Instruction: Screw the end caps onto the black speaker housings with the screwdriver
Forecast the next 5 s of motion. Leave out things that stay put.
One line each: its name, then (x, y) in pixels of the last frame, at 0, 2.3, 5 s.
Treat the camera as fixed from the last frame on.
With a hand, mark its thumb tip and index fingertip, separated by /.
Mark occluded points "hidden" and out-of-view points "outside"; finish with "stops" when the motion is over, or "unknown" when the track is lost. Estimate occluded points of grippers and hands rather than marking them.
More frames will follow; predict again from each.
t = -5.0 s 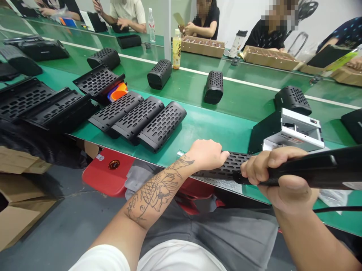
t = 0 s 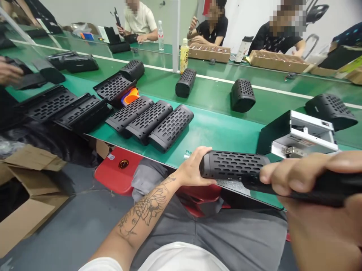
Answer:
black electric screwdriver: (317, 185) outside hidden
black perforated speaker housing: (235, 166) (229, 91) hidden
black perforated speaker housing: (243, 95) (243, 95) (300, 75)
left hand: (216, 186)/(212, 148) (237, 102)/(221, 90) (293, 84)/(280, 70)
right hand: (348, 190)/(316, 166) outside unknown

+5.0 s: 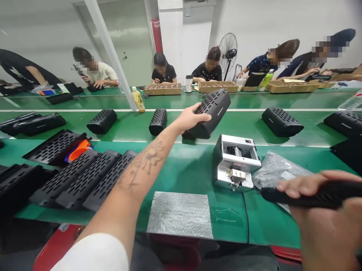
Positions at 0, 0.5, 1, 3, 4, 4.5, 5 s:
black electric screwdriver: hidden (282, 169) hidden (212, 263) (185, 255) (271, 175) (226, 202)
black perforated speaker housing: (209, 113) (180, 211) (185, 211) (184, 210) (186, 209) (195, 208) (191, 208)
left hand: (210, 118)/(202, 106) (149, 238)/(178, 197) (161, 228)/(183, 202) (168, 237)/(158, 192) (169, 236)/(162, 194) (177, 237)/(167, 194) (177, 238)/(168, 194)

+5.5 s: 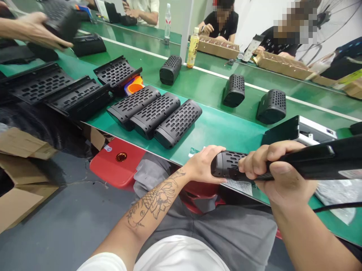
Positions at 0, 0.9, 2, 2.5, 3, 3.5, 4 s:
black electric screwdriver: (308, 162) outside outside outside outside (357, 160) (335, 170)
black perforated speaker housing: (240, 166) (241, 174) (234, 160) (234, 160) (236, 163) (237, 163) (233, 163)
left hand: (227, 184)/(227, 150) (246, 231)/(265, 223) (238, 176)/(248, 151) (237, 177)/(248, 150) (256, 169)/(244, 148) (245, 156)/(231, 152) (245, 155)/(233, 154)
right hand: (273, 166)/(271, 162) outside (334, 170)/(331, 176) (320, 169)/(323, 174) (356, 138)/(361, 147) unknown

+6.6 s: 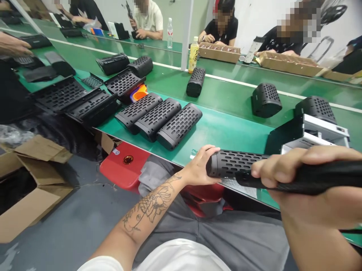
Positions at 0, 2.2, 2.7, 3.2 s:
black perforated speaker housing: (238, 165) (264, 95) stops
black perforated speaker housing: (266, 99) (285, 99) (315, 79) (267, 166)
left hand: (222, 185)/(221, 148) (304, 106)/(277, 90) (276, 107)/(280, 66) (214, 175)/(245, 156)

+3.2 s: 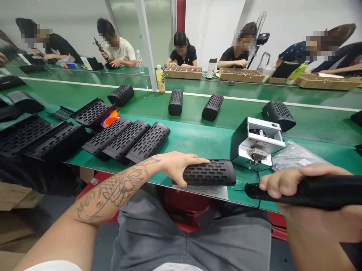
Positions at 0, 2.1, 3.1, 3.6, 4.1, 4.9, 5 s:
black electric screwdriver: (317, 191) hidden (244, 167) (231, 170) (215, 173) (215, 171) (220, 173)
black perforated speaker housing: (206, 173) (199, 172) (199, 171) (208, 171) (202, 173) (198, 174) (199, 173)
left hand: (184, 187)/(210, 162) (189, 192)/(186, 156) (190, 192)/(186, 159) (196, 192)/(191, 159) (198, 194)/(192, 159) (198, 192)/(190, 160) (199, 193)/(186, 164)

